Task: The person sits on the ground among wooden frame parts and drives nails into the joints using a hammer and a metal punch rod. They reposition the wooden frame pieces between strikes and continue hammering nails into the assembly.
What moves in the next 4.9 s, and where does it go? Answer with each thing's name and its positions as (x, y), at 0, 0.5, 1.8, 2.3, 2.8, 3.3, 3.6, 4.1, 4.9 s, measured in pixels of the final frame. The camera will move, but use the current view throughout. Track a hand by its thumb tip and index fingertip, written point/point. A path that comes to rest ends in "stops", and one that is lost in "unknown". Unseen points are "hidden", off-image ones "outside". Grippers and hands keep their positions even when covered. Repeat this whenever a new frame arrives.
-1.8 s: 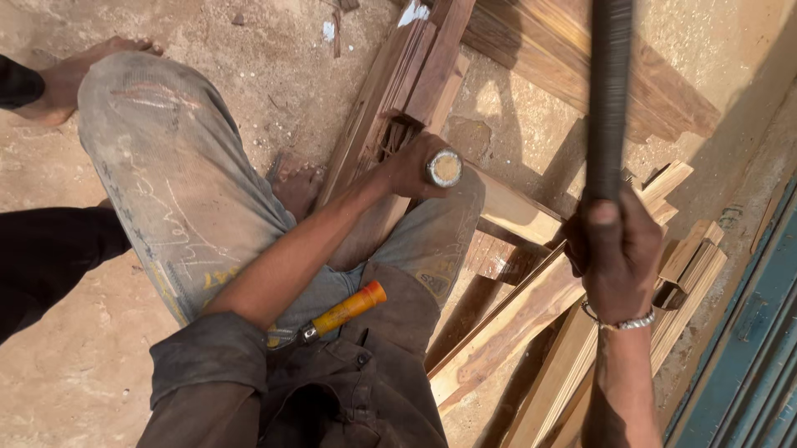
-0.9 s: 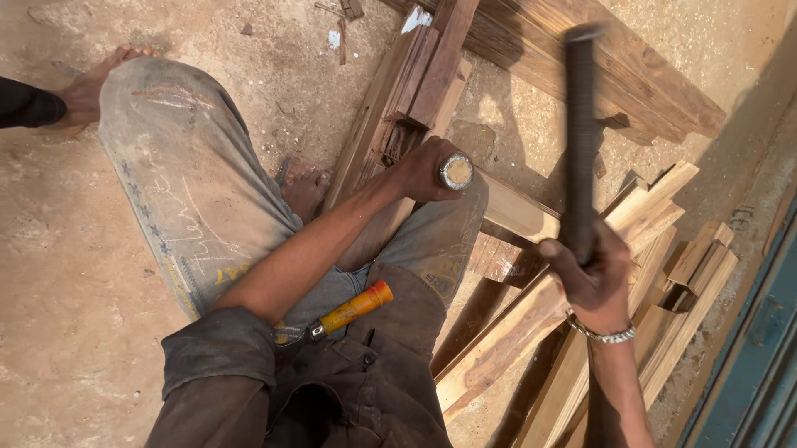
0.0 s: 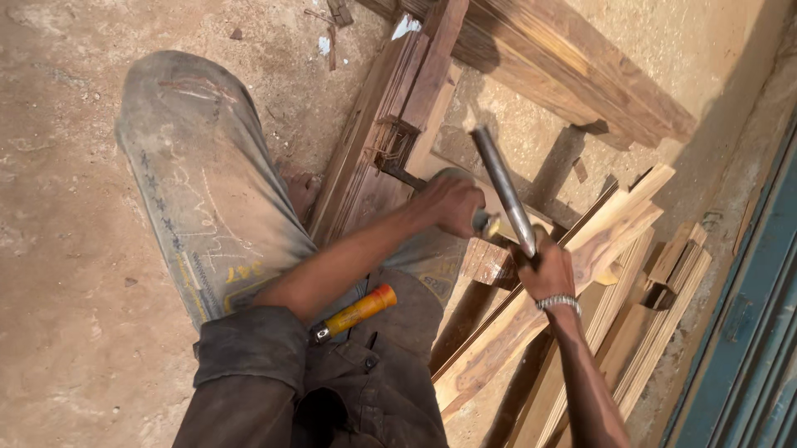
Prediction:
dark steel striking rod: (504, 189) (456, 277) (496, 125) (571, 95) (683, 173) (658, 158) (525, 176) (489, 260) (488, 252)
grey metal-handled chisel: (438, 197) (452, 199) (447, 135) (471, 141) (472, 147) (479, 149) (471, 164) (453, 200) (464, 129)
left hand: (471, 229)/(468, 207) (487, 225)/(485, 210) (471, 153)/(462, 125) (487, 156)/(482, 149) (490, 161)/(485, 154) (492, 163)/(490, 153) (483, 176)/(478, 170) (481, 222)/(487, 206) (483, 140)/(475, 126)
right hand: (520, 258)/(529, 241) (444, 292)/(445, 304) (559, 169)/(559, 154) (580, 179)/(591, 170) (602, 186)/(618, 199) (563, 201)/(577, 206) (512, 237)/(523, 235) (458, 278)/(463, 286) (458, 277)/(463, 280)

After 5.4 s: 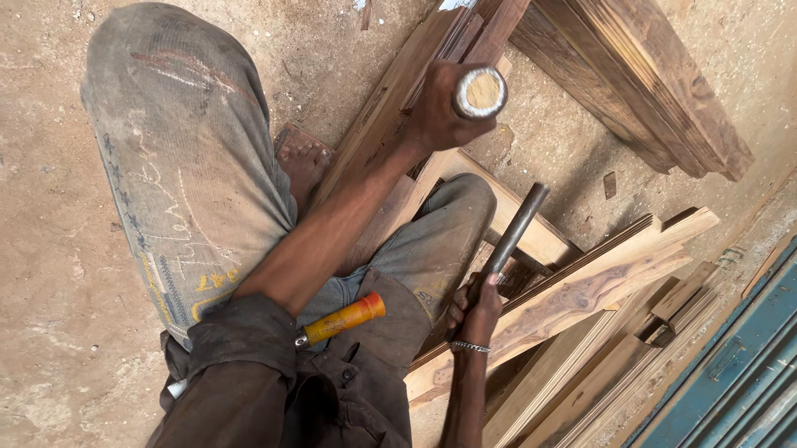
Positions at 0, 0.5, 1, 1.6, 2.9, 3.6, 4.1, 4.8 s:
dark steel striking rod: (508, 241) (709, 103) (542, 97) (775, 187) hidden hidden hidden hidden
grey metal-handled chisel: (471, 97) (481, 97) (491, 111) (516, 136) (361, 107) (350, 80) outside outside
left hand: (498, 112)/(488, 72) (511, 111)/(503, 78) (519, 126)/(515, 111) (538, 147)/(537, 127) (378, 158)/(379, 153) (376, 108)/(371, 117) outside (415, 18)/outside
right hand: (495, 273)/(472, 285) (654, 224)/(614, 223) (585, 168)/(583, 179) (711, 215)/(654, 222) (390, 306)/(382, 311) (458, 277)/(455, 275) (383, 150)/(398, 138) (382, 153)/(395, 151)

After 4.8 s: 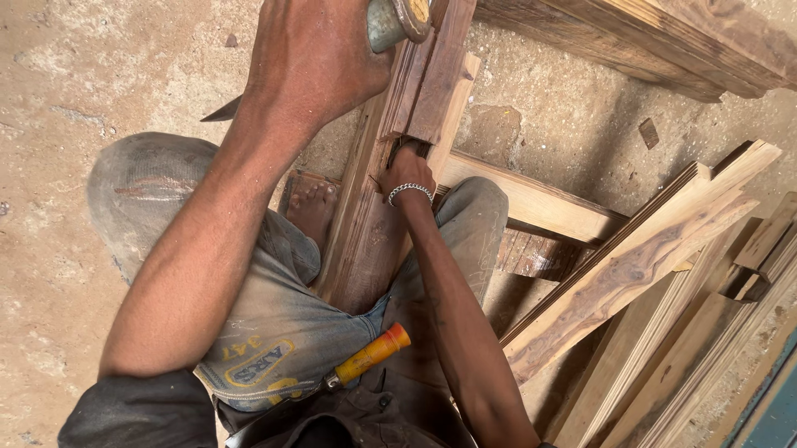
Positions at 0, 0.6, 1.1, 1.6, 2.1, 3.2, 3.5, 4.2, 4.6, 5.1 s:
grey metal-handled chisel: (374, 25) (366, 22) (358, 25) (457, 180) (468, 299) hidden hidden hidden (458, 306) (458, 306)
orange-handled chisel: (355, 365) (355, 365) (355, 365) (355, 365) (355, 365) (392, 371) (460, 259) (493, 254) (485, 244) (485, 244)
wooden beam with mortise hole: (376, 221) (376, 221) (376, 221) (376, 221) (376, 221) (376, 221) (376, 221) (347, 192) (318, 250) (320, 276)
dark wood chip: hidden (460, 173) (607, 135) (607, 135) (607, 135) (607, 135) (607, 135) (607, 135) hidden hidden
left hand: (369, 53)/(374, 5) (371, 45)/outside (380, 45)/outside (503, 135)/(496, 104) (379, 148)/(333, 127) (389, 399)/(380, 347) (454, 285)/(447, 246) (398, 110)/(321, 81) (299, 159)/(291, 170) (279, 250)/(290, 246)
right hand: (389, 172)/(403, 166) (443, 184)/(448, 171) (400, 166)/(405, 151) (449, 232)/(441, 228) (443, 301)/(439, 306) (395, 250)/(393, 241) (426, 309)/(405, 277) (474, 232)/(463, 238) (451, 235)/(443, 253) (379, 260)/(369, 263)

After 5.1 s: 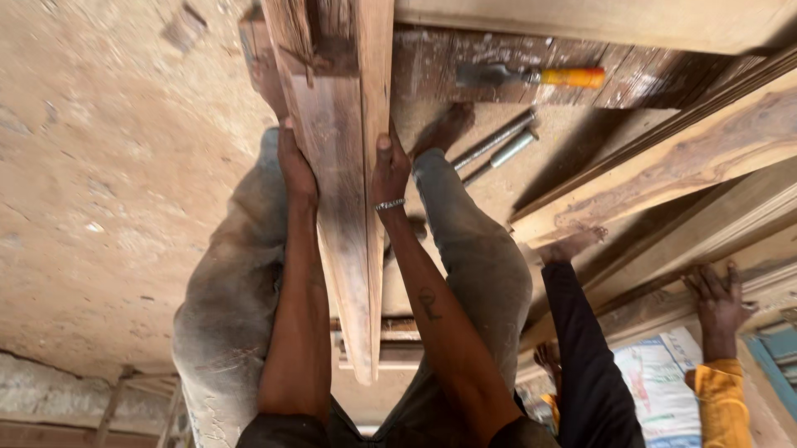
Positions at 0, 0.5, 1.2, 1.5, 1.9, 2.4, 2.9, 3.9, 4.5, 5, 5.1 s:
wooden beam with mortise hole: (339, 131) (353, 146) (358, 147) (359, 147) (382, 147) (438, 120) (439, 114) (457, 114) (443, 99) (404, 88) (402, 74)
left hand: (282, 113)/(303, 98) (298, 129)/(282, 101) (295, 79)/(317, 77) (290, 93)/(292, 89) (313, 139)/(325, 134) (369, 141)/(399, 118) (377, 156)/(388, 161) (452, 46)/(393, 20) (425, 62)/(367, 32) (353, 15)/outside (340, 1)/outside
right hand: (382, 119)/(386, 112) (407, 135)/(405, 158) (408, 148)/(405, 174) (406, 133)/(409, 163) (435, 112)/(399, 110) (472, 141)/(438, 134) (483, 150)/(451, 135) (491, 101)/(451, 105) (495, 129)/(467, 140) (455, 80)/(438, 78) (459, 86)/(438, 62)

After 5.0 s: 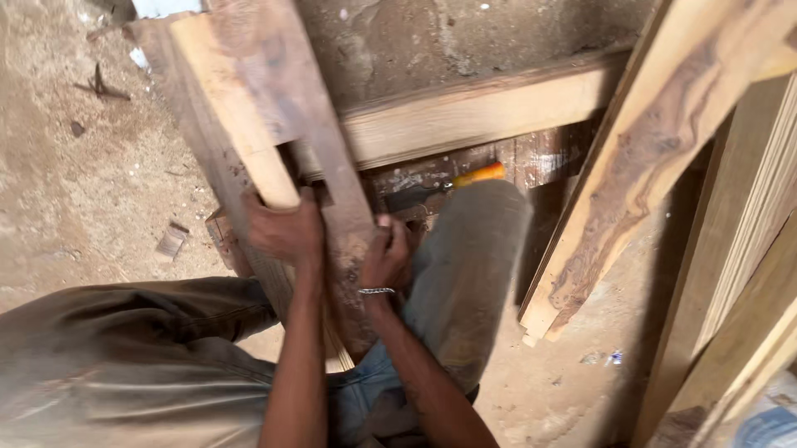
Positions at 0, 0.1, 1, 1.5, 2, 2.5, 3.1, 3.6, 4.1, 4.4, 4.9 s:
dark steel striking rod: (446, 233) (448, 233) (461, 232) (461, 235) (468, 262) (484, 246) (503, 226) (512, 209) (515, 218) (535, 205) (508, 205)
orange-handled chisel: (448, 185) (448, 185) (448, 185) (448, 185) (465, 168) (561, 234) (491, 73) (354, 137) (354, 139) (369, 138) (368, 142)
wooden beam with mortise hole: (342, 230) (332, 220) (336, 251) stops
left hand: (301, 193)/(256, 186) (288, 187)/(239, 175) (306, 257)/(288, 224) (387, 252)/(387, 221) (463, 167)/(465, 142) (569, 244)/(584, 218) (531, 99)/(533, 47) (398, 135)/(391, 128) (401, 152)/(373, 152) (408, 153)/(379, 158) (406, 157)/(380, 156)
right hand: (385, 211)/(377, 215) (375, 213)/(360, 202) (437, 238)/(457, 242) (437, 238)/(456, 237) (459, 297)/(476, 275) (476, 261)/(481, 263) (510, 243)/(515, 235) (510, 227)/(517, 231) (506, 228)/(507, 234) (531, 226)/(523, 222) (502, 240)/(500, 232)

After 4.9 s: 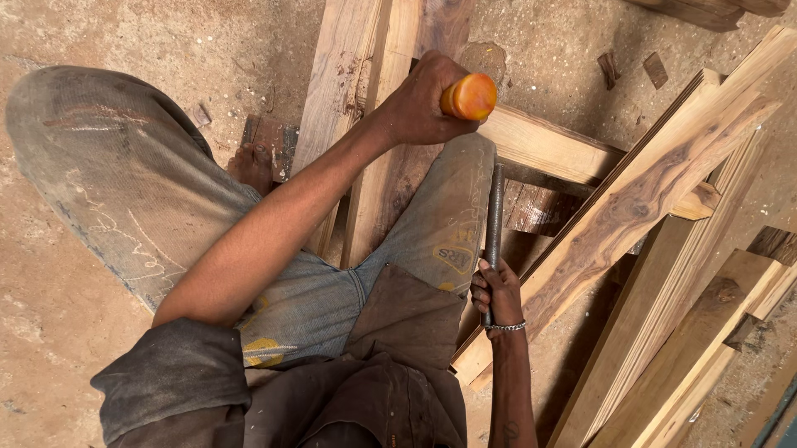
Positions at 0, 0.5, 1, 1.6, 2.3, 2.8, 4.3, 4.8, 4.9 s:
dark steel striking rod: (493, 239) (491, 241) (499, 240) (465, 221) (460, 217) (500, 201) (488, 215) (470, 223) (479, 225)
orange-handled chisel: (460, 100) (464, 122) (466, 109) (403, 99) (390, 80) (421, 86) outside (476, 34) (480, 45)
left hand: (481, 125)/(464, 113) (488, 145)/(473, 134) (478, 138)/(467, 122) (434, 119)/(411, 111) (433, 104)/(416, 101) (450, 110)/(430, 106) (465, 33)/(447, 7) (489, 60)/(476, 47) (490, 70)/(478, 55)
right hand: (482, 262)/(480, 258) (478, 262)/(480, 265) (485, 263)/(481, 256) (449, 265)/(450, 260) (444, 262)/(448, 253) (489, 246)/(478, 237) (455, 262)/(465, 262) (442, 261)/(450, 267) (447, 261)/(455, 268)

